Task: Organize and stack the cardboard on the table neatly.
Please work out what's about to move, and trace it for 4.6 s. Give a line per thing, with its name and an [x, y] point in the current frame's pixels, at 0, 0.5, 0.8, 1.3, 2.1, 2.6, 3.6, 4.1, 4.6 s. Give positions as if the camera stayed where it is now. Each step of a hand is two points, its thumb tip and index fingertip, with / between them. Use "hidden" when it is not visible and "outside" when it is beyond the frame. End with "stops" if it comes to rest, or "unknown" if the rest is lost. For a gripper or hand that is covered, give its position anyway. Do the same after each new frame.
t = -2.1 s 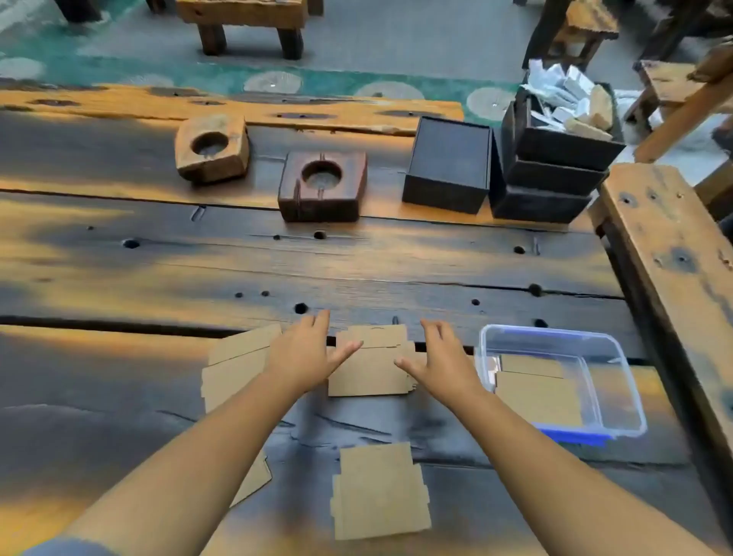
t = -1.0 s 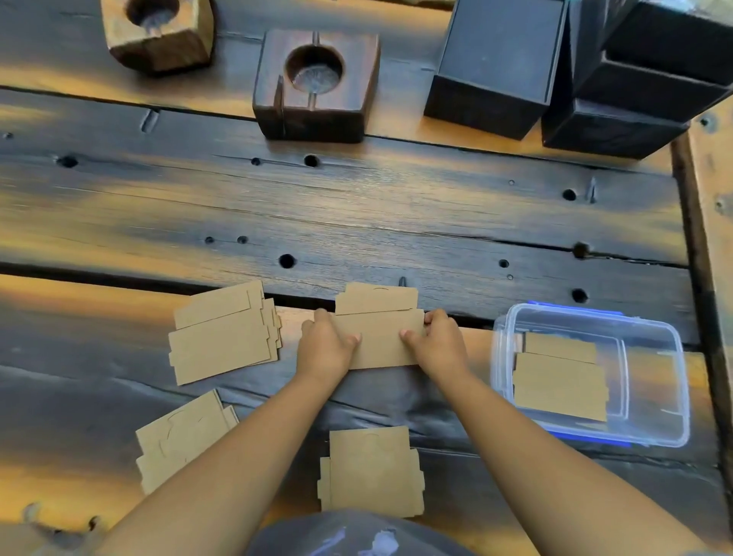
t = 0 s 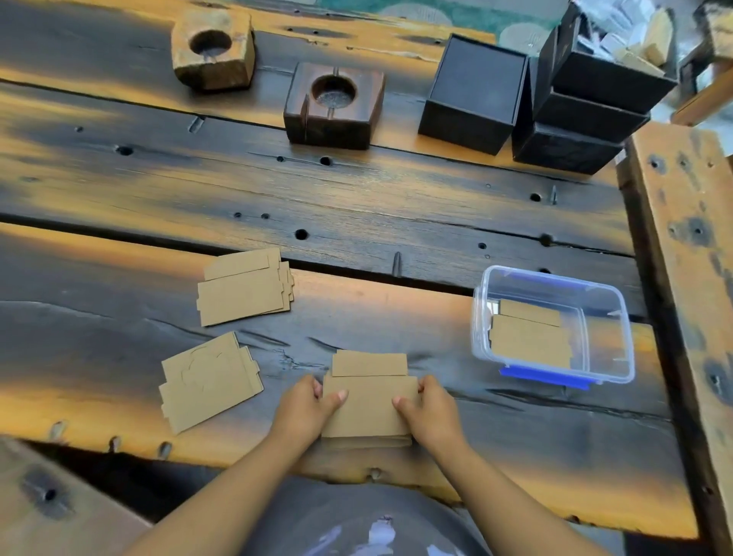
brown cardboard stack: [369, 397] [369, 407] [370, 406] [335, 398] [209, 374] [207, 373] [236, 294] [246, 279] [247, 279]
left hand: [343, 390]/[317, 398] [338, 406]/[317, 409] [340, 416]/[320, 404] [308, 412]/[289, 411] [179, 393]/[161, 395] [174, 391]/[159, 393] [209, 314]/[187, 312] [220, 293]/[203, 288] [208, 292]/[202, 290]
right hand: [397, 395]/[413, 394] [397, 406]/[413, 400] [399, 410]/[408, 409] [365, 392]/[375, 388] [237, 368]/[255, 356] [237, 360]/[252, 351] [260, 302]/[278, 296] [269, 280]/[282, 278] [271, 277]/[282, 274]

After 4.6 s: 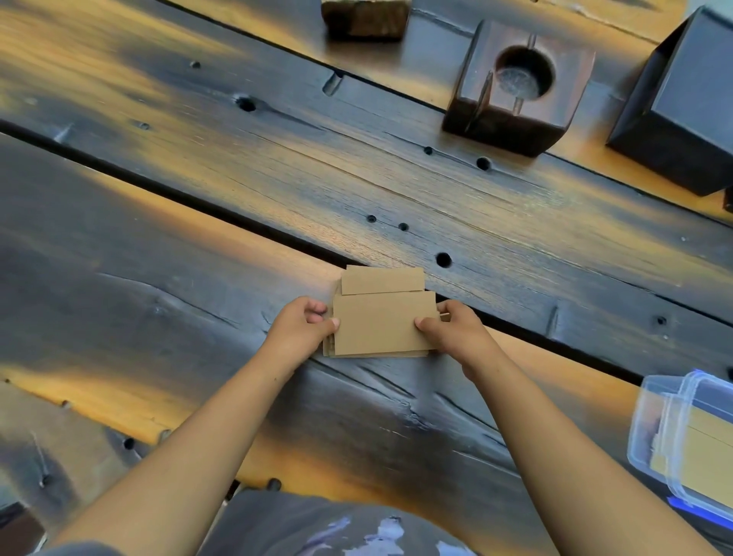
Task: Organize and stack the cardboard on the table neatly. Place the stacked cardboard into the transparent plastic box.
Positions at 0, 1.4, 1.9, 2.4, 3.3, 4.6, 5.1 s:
brown cardboard stack: [384, 313] [428, 404] [397, 391] [390, 330] [390, 343] outside outside
left hand: [338, 319]/[327, 310] [386, 415]/[370, 389] [362, 404]/[335, 375] [353, 335]/[331, 310] [365, 340]/[343, 338] outside outside
right hand: [414, 318]/[424, 315] [459, 415]/[465, 410] [427, 402]/[436, 395] [414, 347]/[423, 339] [413, 344]/[436, 347] outside outside

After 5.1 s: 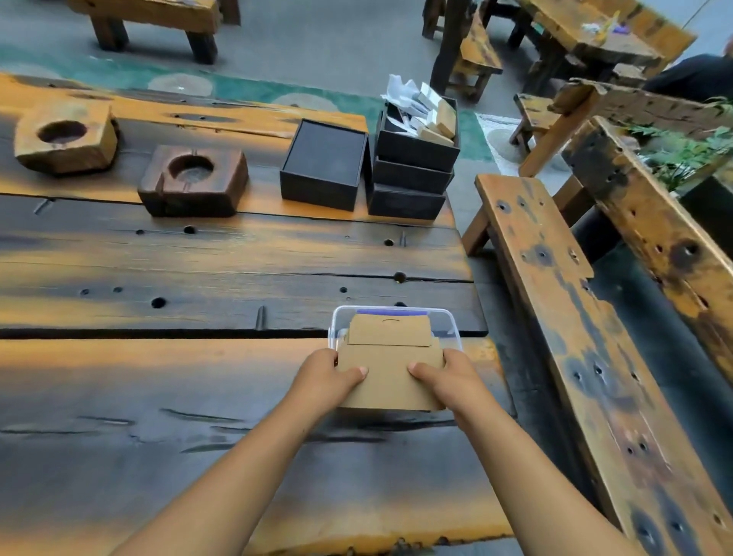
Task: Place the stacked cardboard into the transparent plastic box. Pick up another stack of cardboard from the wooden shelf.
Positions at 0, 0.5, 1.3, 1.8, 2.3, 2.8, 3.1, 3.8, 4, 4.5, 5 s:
brown cardboard stack: [389, 363] [405, 339] [392, 370] [396, 365] [398, 369] [398, 369] hidden hidden hidden hidden hidden
left hand: [362, 366]/[356, 363] [384, 344]/[378, 340] [373, 379]/[355, 375] [377, 372]/[357, 358] [441, 426]/[437, 414] outside outside unknown
right hand: [408, 363]/[418, 360] [421, 338]/[427, 332] [407, 369]/[418, 368] [416, 370]/[428, 365] [463, 430]/[468, 428] outside outside unknown

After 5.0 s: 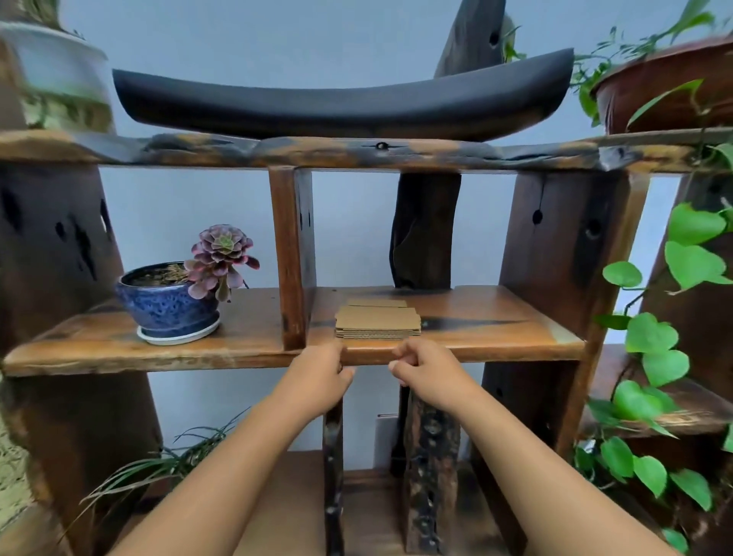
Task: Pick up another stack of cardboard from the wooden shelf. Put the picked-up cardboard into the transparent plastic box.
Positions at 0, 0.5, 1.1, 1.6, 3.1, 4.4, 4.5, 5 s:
thick brown cardboard stack: [378, 320] [380, 318] [380, 322] [381, 323] outside hidden hidden hidden
left hand: [352, 363]/[348, 353] [354, 314]/[330, 302] [362, 322]/[336, 327] [367, 329]/[337, 323] outside unknown
right hand: [389, 361]/[391, 356] [406, 310]/[421, 316] [402, 325]/[419, 319] [411, 333]/[419, 327] outside unknown

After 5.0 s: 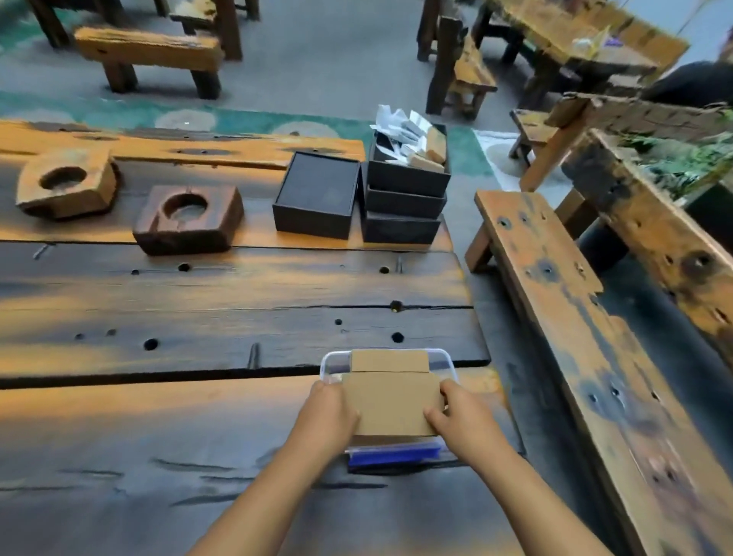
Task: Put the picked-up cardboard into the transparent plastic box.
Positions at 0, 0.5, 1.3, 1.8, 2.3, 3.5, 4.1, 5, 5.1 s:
thick brown cardboard stack: [391, 395] [392, 403] [394, 408] [394, 406] [393, 406] [399, 422] [400, 424] [401, 436] [402, 436]
left hand: [352, 404]/[344, 397] [362, 413]/[351, 415] [360, 424]/[352, 407] [384, 407]/[360, 389] [385, 408]/[360, 395] [395, 421]/[359, 408] [399, 414]/[357, 407] [394, 441]/[373, 430] [395, 439]/[378, 430]
right hand: [427, 406]/[439, 408] [425, 408]/[434, 406] [430, 417]/[434, 409] [409, 411]/[421, 382] [405, 405]/[407, 384] [406, 413]/[410, 409] [407, 416]/[417, 408] [410, 434]/[417, 425] [412, 435]/[418, 425]

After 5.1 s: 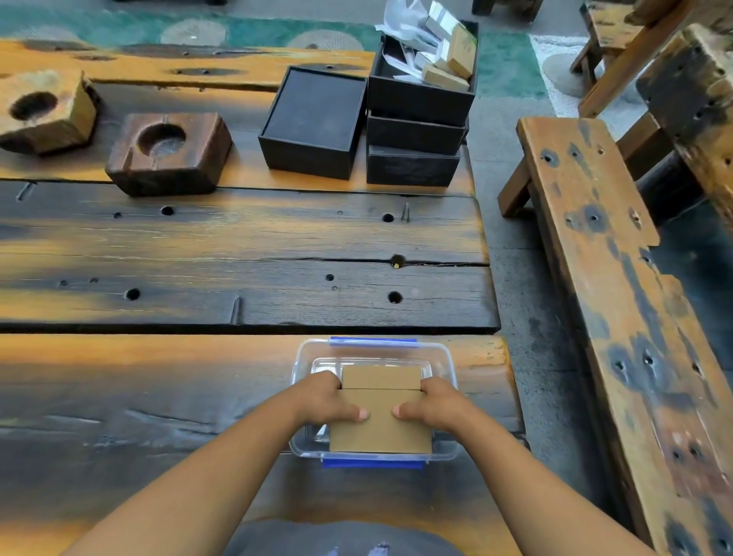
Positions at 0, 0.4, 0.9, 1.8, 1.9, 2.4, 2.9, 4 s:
thick brown cardboard stack: [381, 410] [381, 410] [379, 411] [378, 415] [378, 415] [377, 413] [378, 408] [376, 367]
transparent plastic box with blue clips: [374, 400] [374, 400] [374, 400] [374, 400] [374, 400] [374, 400] [376, 401] [375, 364]
left hand: [371, 416]/[356, 402] [355, 416]/[342, 403] [362, 415]/[350, 398] [365, 412]/[343, 404] [367, 416]/[344, 402] [366, 426]/[339, 403] [370, 414]/[337, 392] [374, 369]/[342, 348]
right hand: [392, 411]/[404, 398] [394, 412]/[418, 384] [390, 409]/[414, 391] [389, 409]/[410, 391] [388, 411]/[410, 392] [387, 424]/[405, 404] [383, 411]/[415, 387] [381, 370]/[407, 354]

